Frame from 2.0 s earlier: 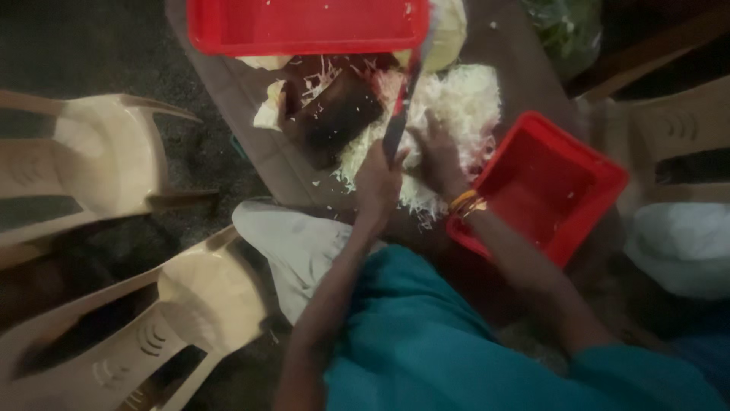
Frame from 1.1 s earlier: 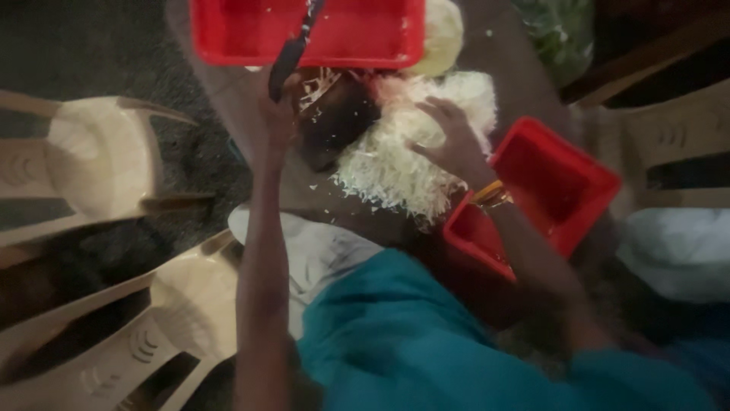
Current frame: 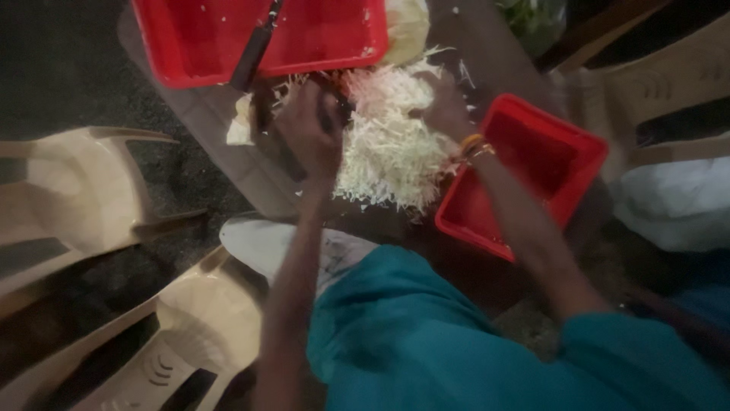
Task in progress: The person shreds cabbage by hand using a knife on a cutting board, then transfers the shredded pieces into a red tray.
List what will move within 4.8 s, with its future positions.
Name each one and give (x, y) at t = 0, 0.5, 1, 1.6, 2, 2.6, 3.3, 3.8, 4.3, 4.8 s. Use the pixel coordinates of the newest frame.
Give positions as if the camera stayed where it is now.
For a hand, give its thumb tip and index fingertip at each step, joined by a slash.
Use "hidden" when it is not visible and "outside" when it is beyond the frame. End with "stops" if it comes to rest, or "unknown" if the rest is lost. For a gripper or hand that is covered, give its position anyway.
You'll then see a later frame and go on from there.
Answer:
pile of shredded cabbage: (390, 137) (393, 130) (391, 133) (413, 128) (526, 164) (527, 171) (507, 162) (499, 155) stops
dark wooden cutting block: (299, 128) (299, 128) (299, 128) (299, 128) (299, 128) (299, 128) (299, 128) (299, 128) (293, 106) (295, 95)
left hand: (330, 102)/(309, 84) (368, 151)/(353, 141) (374, 134)/(343, 124) (407, 140)/(375, 116) (510, 162)/(482, 151) (506, 158)/(468, 157) (505, 206)/(483, 175) (343, 153)/(317, 147) (316, 142)/(271, 90) (318, 134)/(270, 77)
right hand: (403, 115)/(413, 72) (392, 120)/(414, 97) (391, 163)/(416, 91) (429, 167)/(430, 153) (524, 186)/(546, 153) (542, 180)/(567, 167) (498, 203)/(519, 168) (396, 132)/(402, 119) (337, 118)/(325, 79) (379, 124)/(345, 111)

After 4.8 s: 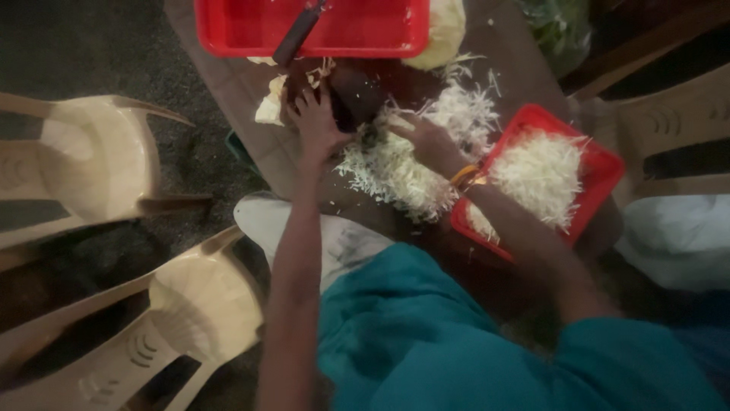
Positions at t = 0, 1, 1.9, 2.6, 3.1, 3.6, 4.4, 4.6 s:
pile of shredded cabbage: (534, 178) (534, 178) (546, 193) (561, 191) stops
dark wooden cutting block: (340, 100) (328, 111) stops
left hand: (355, 141)/(319, 79) (388, 152)/(374, 153) (549, 182)/(533, 165) (554, 233)/(557, 204) (543, 236)/(543, 197) (528, 244)/(546, 208) (499, 266)/(520, 245) (453, 210)/(462, 182)
right hand: (417, 139)/(387, 122) (393, 155)/(412, 128) (574, 189)/(605, 180) (580, 198)/(582, 188) (547, 187)/(550, 174) (541, 187)/(554, 166) (532, 231)/(561, 213) (456, 240)/(482, 210)

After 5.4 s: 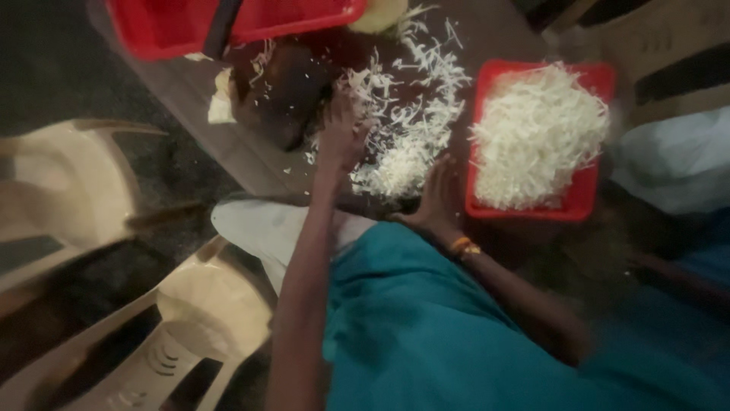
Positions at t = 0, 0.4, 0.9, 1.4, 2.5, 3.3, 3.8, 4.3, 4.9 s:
pile of shredded cabbage: (536, 136) (536, 136) (536, 136) (536, 136) (536, 136) (533, 138) (526, 115) stops
left hand: (372, 122)/(345, 90) (361, 98)/(345, 66) (319, 112)/(307, 106) (370, 115)/(359, 87) (352, 114)/(345, 91) (502, 120)/(525, 102) (502, 154)/(508, 134) (503, 153)/(504, 122) (531, 147)/(508, 110)
right hand: (391, 216)/(438, 161) (395, 141)/(430, 111) (415, 66)/(455, 34) (366, 73)/(369, 25) (369, 118)/(362, 102) (567, 144)/(591, 132) (511, 119)/(522, 103) (568, 124)/(582, 103) (561, 134)/(561, 135)

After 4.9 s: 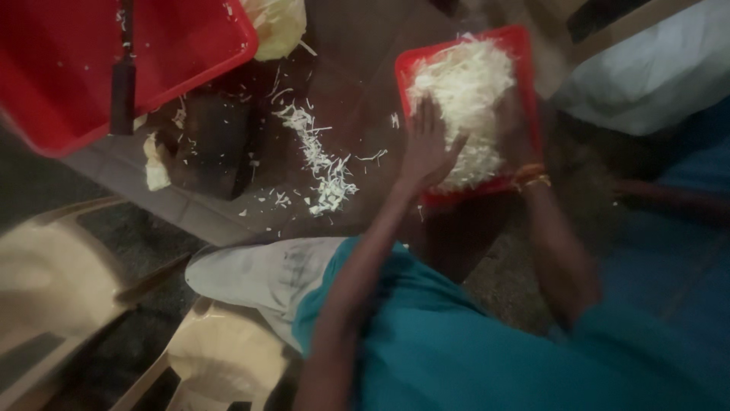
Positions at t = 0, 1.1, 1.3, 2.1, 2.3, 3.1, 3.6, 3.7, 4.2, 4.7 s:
dark wooden cutting block: (210, 144) (211, 153) (207, 137) (166, 209) (156, 223) (162, 220) (207, 158) (212, 153) (212, 149) (203, 154)
left hand: (465, 133)/(435, 101) (235, 174)/(165, 162) (233, 172)/(151, 147) (189, 231)/(82, 242) (180, 249)/(70, 263) (170, 248)/(77, 256) (221, 197)/(141, 165) (224, 188)/(145, 152) (232, 174)/(164, 145) (275, 182)/(253, 171)
right hand: (497, 105)/(497, 105) (275, 173)/(286, 119) (253, 144)/(246, 76) (211, 153)/(171, 96) (229, 161)/(200, 131) (232, 191)/(218, 177) (266, 130)/(265, 124) (271, 138)/(273, 131) (265, 149)/(269, 138) (220, 161)/(221, 153)

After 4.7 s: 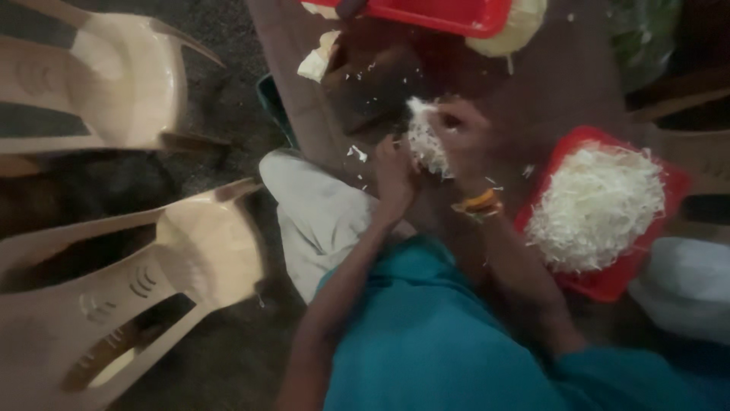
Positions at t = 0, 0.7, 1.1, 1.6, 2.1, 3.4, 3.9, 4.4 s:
knife with red blade and dark handle: (351, 6) (351, 6) (351, 6) (351, 6) (351, 6) (351, 6) outside outside
large red plastic tray: (411, 10) (411, 10) (411, 10) (411, 10) (411, 10) (411, 10) outside outside
left hand: (410, 157)/(403, 135) (408, 143)/(376, 133) (413, 134)/(422, 150) (420, 139)/(455, 126) (616, 215)/(651, 236) (381, 87)/(334, 36) (372, 14)/outside (330, 91)/(287, 70)
right hand: (426, 114)/(431, 109) (436, 165)/(472, 131) (419, 142)/(453, 108) (479, 143)/(471, 125) (696, 265)/(694, 249) (499, 113)/(529, 91) outside outside

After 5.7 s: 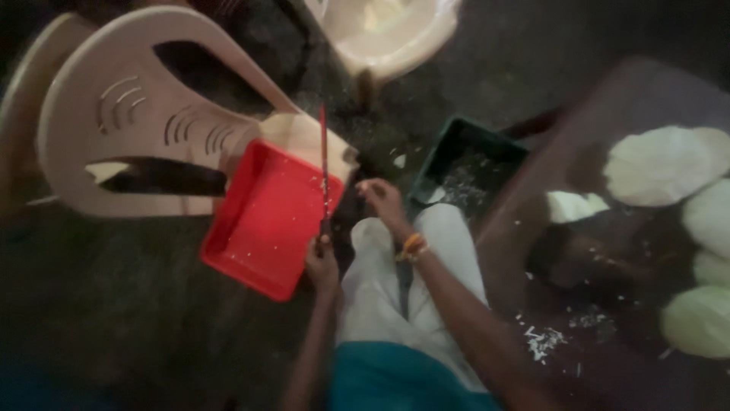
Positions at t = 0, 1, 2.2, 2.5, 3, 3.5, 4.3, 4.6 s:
knife with red blade and dark handle: (324, 180) (443, 160) (539, 192) (573, 271) (566, 246) (619, 342) (611, 350) (615, 331)
dark wooden cutting block: (579, 263) (579, 263) (579, 263) (579, 263) (622, 242) (630, 293) (635, 300) (635, 300)
small cabbage wedge: (574, 207) (574, 207) (574, 207) (574, 207) (574, 207) (574, 207) (602, 208) (631, 208)
left hand: (324, 235)/(323, 237) (440, 248)/(446, 223) (490, 241)/(484, 212) (579, 292)/(619, 225) (582, 274)/(624, 208) (612, 308)/(660, 245) (580, 205)/(620, 203) (642, 234)/(648, 197)
right hand: (365, 186)/(360, 185) (445, 240)/(443, 225) (532, 286)/(533, 262) (601, 337)/(579, 336) (601, 332)/(587, 323) (636, 395)/(658, 403) (622, 399)/(641, 402) (642, 401)/(663, 405)

